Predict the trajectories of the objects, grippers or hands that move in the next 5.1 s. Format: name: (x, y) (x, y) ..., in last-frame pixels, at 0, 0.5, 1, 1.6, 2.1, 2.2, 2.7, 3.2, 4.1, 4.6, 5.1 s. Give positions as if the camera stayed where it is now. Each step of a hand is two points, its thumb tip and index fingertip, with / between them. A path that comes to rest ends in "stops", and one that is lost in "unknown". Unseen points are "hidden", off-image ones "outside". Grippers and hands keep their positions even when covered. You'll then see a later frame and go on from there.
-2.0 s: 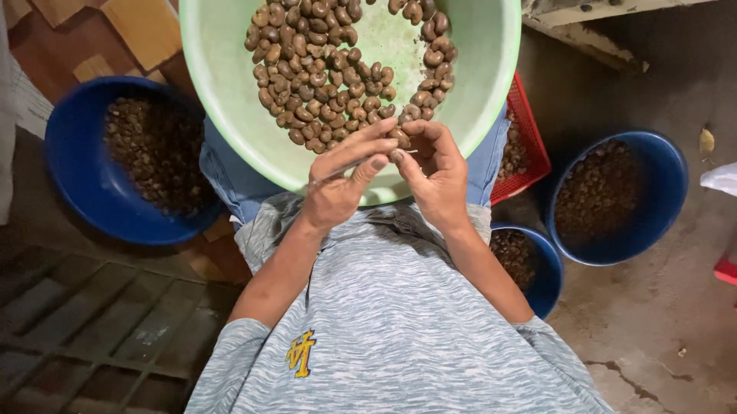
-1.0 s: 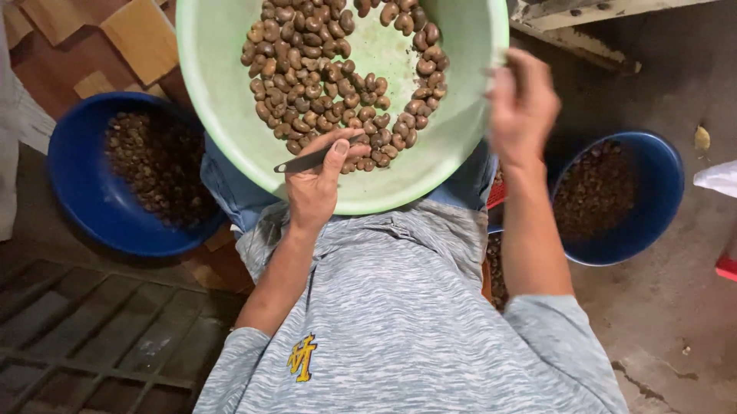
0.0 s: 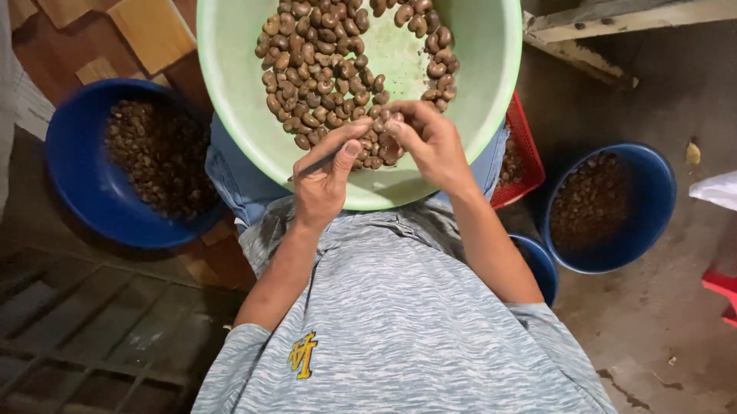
small dark metal knife: (328, 158) (364, 163) (367, 163) (368, 165) (364, 163) (365, 164) (370, 162) (365, 164) (369, 164) (337, 160) (332, 146)
brown cashew nut: (390, 120) (410, 131) (415, 137) (414, 133) (413, 137) (413, 136) (414, 140) (417, 141) (417, 145) (532, 148) hidden
left hand: (351, 142)/(364, 123) (392, 153)/(404, 134) (399, 150)/(409, 134) (400, 155)/(412, 137) (388, 150)/(399, 132) (392, 154)/(406, 137) (396, 153)/(409, 138) (394, 153)/(407, 136) (399, 158)/(410, 142) (370, 146)/(380, 132) (355, 137)/(358, 123)
right hand: (389, 127)/(386, 108) (404, 149)/(406, 124) (414, 150)/(414, 126) (418, 145)/(419, 116) (419, 149)/(419, 121) (415, 151)/(419, 123) (410, 155)/(417, 129) (419, 151)/(419, 127) (410, 157)/(420, 133) (530, 150)/(543, 145) (593, 151)/(606, 142)

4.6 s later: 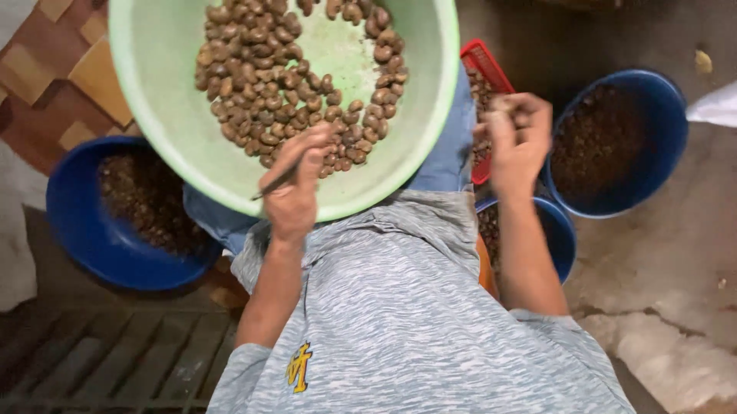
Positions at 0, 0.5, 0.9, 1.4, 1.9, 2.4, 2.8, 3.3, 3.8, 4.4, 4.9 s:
small dark metal knife: (288, 174) (286, 158) (283, 168) (278, 171) (322, 165) (330, 165) (334, 162) (326, 159) (320, 157) (324, 160) (329, 158)
brown cashew nut: hidden hidden hidden (344, 82) (369, 124) (376, 125) (382, 125) (378, 129) (372, 130) (387, 124) (385, 124)
left hand: (319, 151)/(325, 135) (305, 143)/(308, 128) (300, 152)/(305, 137) (292, 155)/(301, 134) (356, 150)/(364, 132) (363, 149)/(368, 131) (370, 150)/(379, 133) (358, 137)/(364, 120) (347, 137)/(357, 121) (353, 145)/(361, 130) (354, 142)/(362, 127)
right hand: (498, 110)/(511, 101) (574, 92)/(587, 79) (382, 53)/(381, 42) (348, 103)/(342, 82) (368, 144)/(366, 107) (376, 142)/(372, 106) (382, 141)/(374, 103) (376, 144)/(372, 105) (373, 148)/(370, 110) (373, 139)/(394, 105) (371, 140)/(390, 107)

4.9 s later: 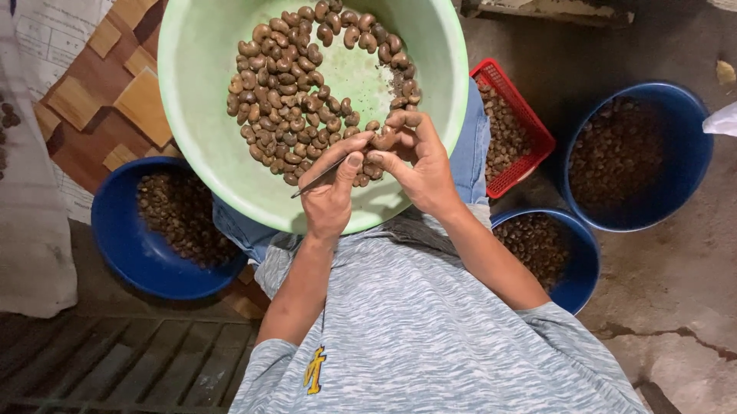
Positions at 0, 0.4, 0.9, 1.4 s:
left hand: (354, 157)/(362, 142) (367, 164)/(374, 150) (367, 167)/(375, 151) (368, 165)/(370, 147)
right hand: (372, 154)/(389, 123) (380, 157)/(380, 122) (380, 163)/(372, 129) (385, 160)/(369, 130)

